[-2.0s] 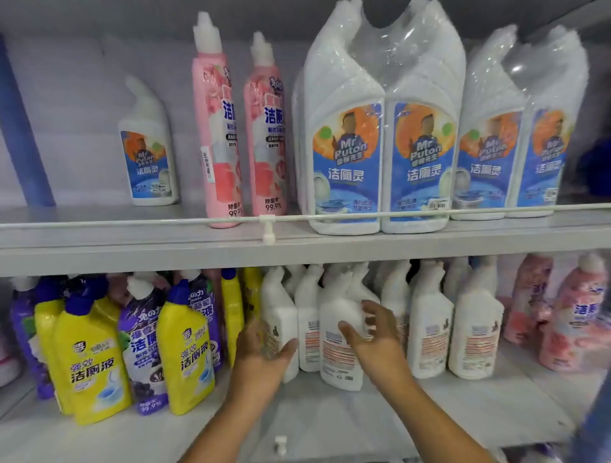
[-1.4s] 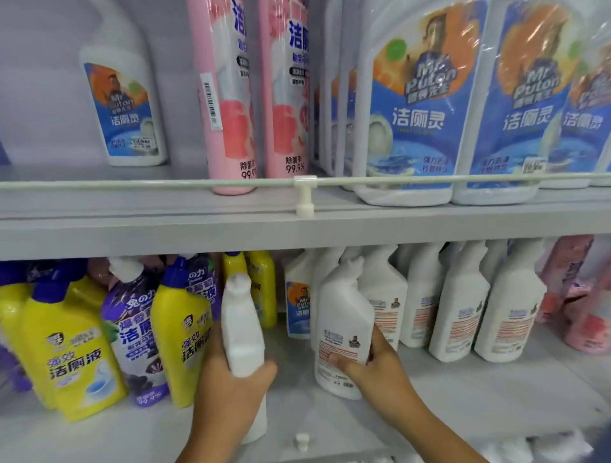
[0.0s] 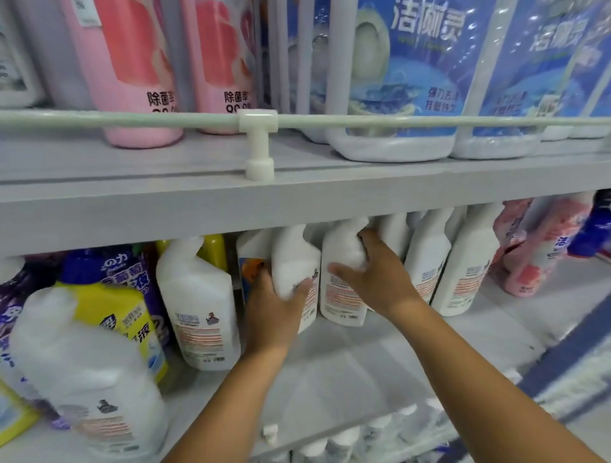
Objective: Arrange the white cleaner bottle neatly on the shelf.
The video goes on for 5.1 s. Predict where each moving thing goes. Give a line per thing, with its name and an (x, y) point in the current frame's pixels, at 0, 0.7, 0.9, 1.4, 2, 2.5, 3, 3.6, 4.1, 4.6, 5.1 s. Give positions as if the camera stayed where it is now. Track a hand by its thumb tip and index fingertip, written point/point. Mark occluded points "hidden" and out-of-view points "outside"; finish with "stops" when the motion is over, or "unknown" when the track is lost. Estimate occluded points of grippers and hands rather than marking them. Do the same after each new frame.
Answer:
white angled-neck cleaner bottle: (296, 272) (180, 353) (181, 347) (187, 362) stops
white angled-neck cleaner bottle: (344, 272) (277, 321) (264, 316) (265, 297) stops
white angled-neck cleaner bottle: (393, 234) (393, 234) (393, 234) (355, 255) (446, 285) (440, 281) (447, 284) (387, 272) (377, 259) (365, 245) (365, 245)
white cleaner bottle with blue-orange label: (254, 263) (254, 263) (254, 263) (254, 263) (284, 248) (321, 254) stops
blue spray bottle with red trigger: hidden hidden hidden hidden hidden (292, 238) (301, 247) (363, 324) (368, 309) (436, 312) (369, 339)
left hand: (310, 280)/(283, 273) (207, 360)/(176, 366) (207, 359)/(173, 359) (324, 276)/(302, 256) (314, 232)/(283, 214) (304, 214)/(277, 212) (305, 233)/(276, 229) (352, 305)/(329, 280) (356, 297)/(331, 270) (406, 298)/(392, 272) (326, 316)/(312, 290)
right hand: (330, 264)/(348, 238) (249, 323)/(253, 280) (240, 324)/(246, 281) (312, 246)/(327, 221) (382, 279)/(394, 258) (391, 299)/(407, 287) (397, 310)/(412, 301) (361, 309)/(363, 289) (430, 277)/(424, 279) (486, 261)/(493, 240) (473, 270)/(482, 253)

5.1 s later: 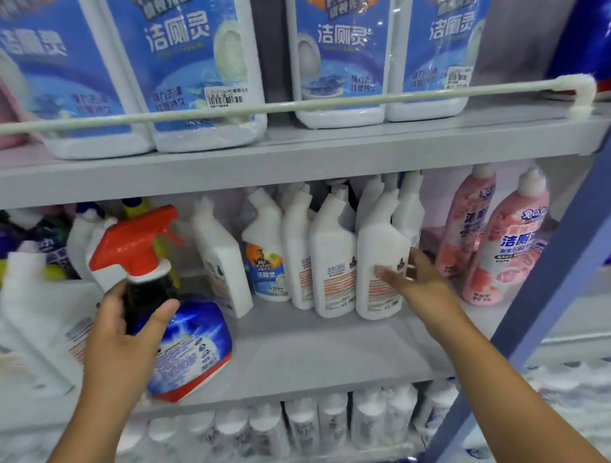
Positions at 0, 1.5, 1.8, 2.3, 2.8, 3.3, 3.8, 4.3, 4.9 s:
white angled-neck cleaner bottle: (299, 250) (299, 250) (299, 250) (320, 254) (315, 279) (231, 290) (249, 285) stops
white angled-neck cleaner bottle: (333, 256) (235, 253) (221, 256) stops
white angled-neck cleaner bottle: (382, 260) (294, 271) (263, 262) (252, 246) stops
white angled-neck cleaner bottle: (369, 203) (369, 203) (369, 203) (369, 240) (364, 247) (290, 268) (283, 260) stops
round white bottle with blue label: hidden (339, 235) (339, 235) (339, 235) (339, 235) (339, 235) (339, 235) (384, 251) (432, 248)
left hand: (176, 300)/(155, 274) (246, 286)/(212, 259) (282, 293)/(240, 264) (325, 218)/(296, 196) (316, 251)/(298, 231) (234, 256)/(210, 248) (329, 284)/(327, 259) (340, 263)/(337, 250) (355, 190)/(350, 198)
right hand: (376, 269)/(390, 252) (306, 300)/(304, 272) (282, 292)/(278, 282) (359, 219)/(377, 196) (343, 249)/(361, 208) (264, 279)/(281, 237) (344, 248)/(357, 234) (362, 258)/(387, 240) (413, 261)/(439, 241)

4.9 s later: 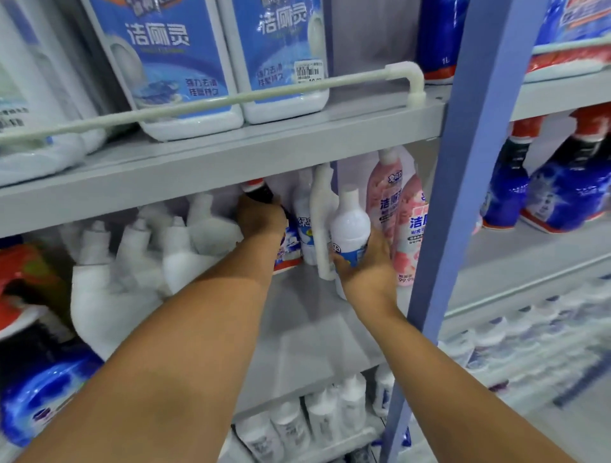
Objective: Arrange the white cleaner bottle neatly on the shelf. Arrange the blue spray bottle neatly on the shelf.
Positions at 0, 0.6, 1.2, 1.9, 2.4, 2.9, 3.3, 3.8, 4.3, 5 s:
blue spray bottle with red trigger: (40, 377) (40, 377) (40, 377) (39, 419) outside outside outside outside (567, 203) (581, 202)
blue spray bottle with red trigger: (277, 229) (281, 275) (235, 320) (179, 365) (267, 453) outside outside outside outside outside
left hand: (272, 192)/(268, 201) (295, 247)/(272, 238) (10, 399)/outside (44, 396)/(28, 396) outside (523, 439)/(532, 418) outside outside (571, 190)/(565, 173) (587, 206)/(562, 177)
right hand: (336, 256)/(357, 232) (331, 280)/(353, 257) (252, 334)/(258, 293) (204, 376)/(223, 324) outside/(302, 396) outside outside outside outside outside

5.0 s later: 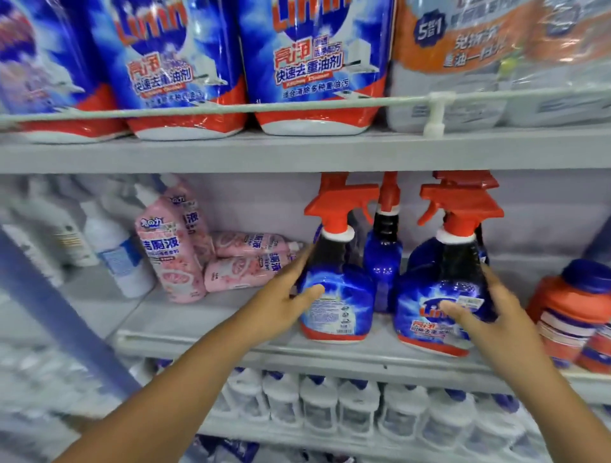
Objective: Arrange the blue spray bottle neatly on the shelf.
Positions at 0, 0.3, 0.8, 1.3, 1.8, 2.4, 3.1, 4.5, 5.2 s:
blue spray bottle with red trigger: (446, 286) (426, 290) stops
pink toilet cleaner bottle: (246, 271) (246, 271) (258, 265) (248, 301) (207, 271) (132, 271) (147, 272) outside outside
pink toilet cleaner bottle: (253, 244) (253, 244) (253, 244) (253, 244) (253, 244) (247, 242) (237, 250) outside (64, 241)
left hand: (322, 287)/(321, 247) (263, 280)/(260, 258) (266, 288)/(270, 250) (275, 290)/(259, 287) (222, 274)/(205, 256) (150, 287)/(125, 259) (161, 291)/(141, 262) outside outside
right hand: (441, 307)/(462, 263) (432, 321)/(465, 293) (281, 302)/(268, 289) (269, 304)/(264, 291) (263, 295)/(255, 287) (242, 231)/(248, 235) (238, 245)/(240, 229) outside (56, 261)/(66, 247)

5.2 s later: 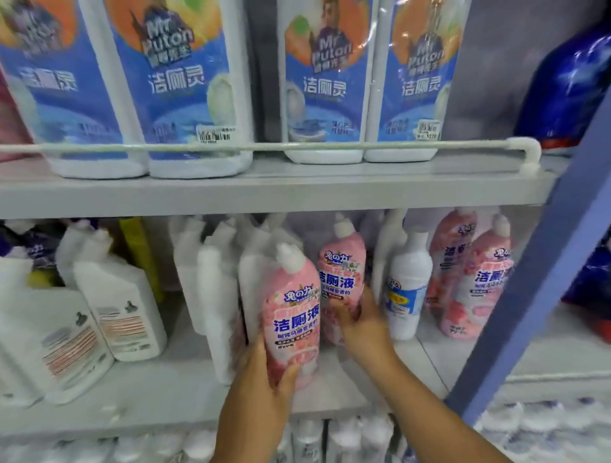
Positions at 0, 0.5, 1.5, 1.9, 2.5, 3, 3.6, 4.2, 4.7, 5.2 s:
pink toilet cleaner bottle: (291, 320) (298, 295) (309, 289) stops
pink toilet cleaner bottle: (342, 279) (336, 254) stops
pink toilet cleaner bottle: (479, 280) (479, 280) (479, 280) (477, 273) (481, 296) outside outside (148, 344) (172, 305) (165, 306)
pink toilet cleaner bottle: (451, 256) (451, 256) (451, 256) (451, 256) (460, 256) outside (554, 458) (277, 332) (263, 313) (260, 324)
left hand: (299, 364)/(269, 319) (302, 343)/(284, 322) outside/(563, 309) (488, 298)/(472, 286) (498, 313)/(476, 300) outside outside (172, 373)/(150, 355) (186, 343)/(170, 318) (215, 395)/(196, 356)
right hand: (333, 304)/(342, 286) (341, 317)/(350, 300) (553, 306)/(543, 296) (519, 285)/(513, 279) (456, 266)/(455, 252) outside outside/(531, 456) (263, 364)/(269, 333) (241, 341)/(268, 322) (278, 373)/(298, 341)

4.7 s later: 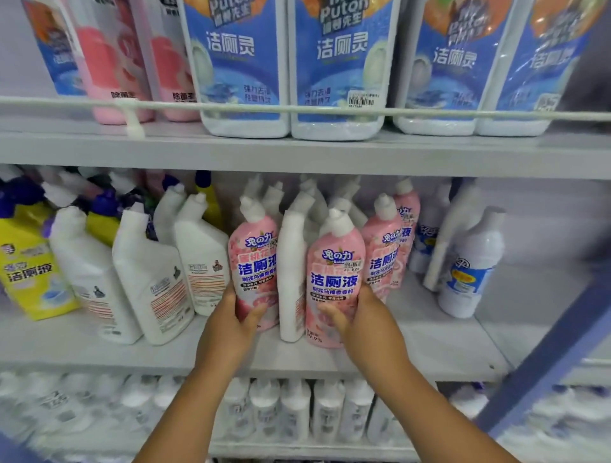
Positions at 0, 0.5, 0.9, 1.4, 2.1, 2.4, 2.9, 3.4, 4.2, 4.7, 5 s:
left hand: (267, 302)/(251, 279) (310, 344)/(285, 312) (474, 397)/(441, 360) outside outside outside outside outside outside outside outside
right hand: (322, 302)/(343, 290) (359, 333)/(373, 307) (520, 405)/(520, 366) outside outside outside outside outside outside outside outside

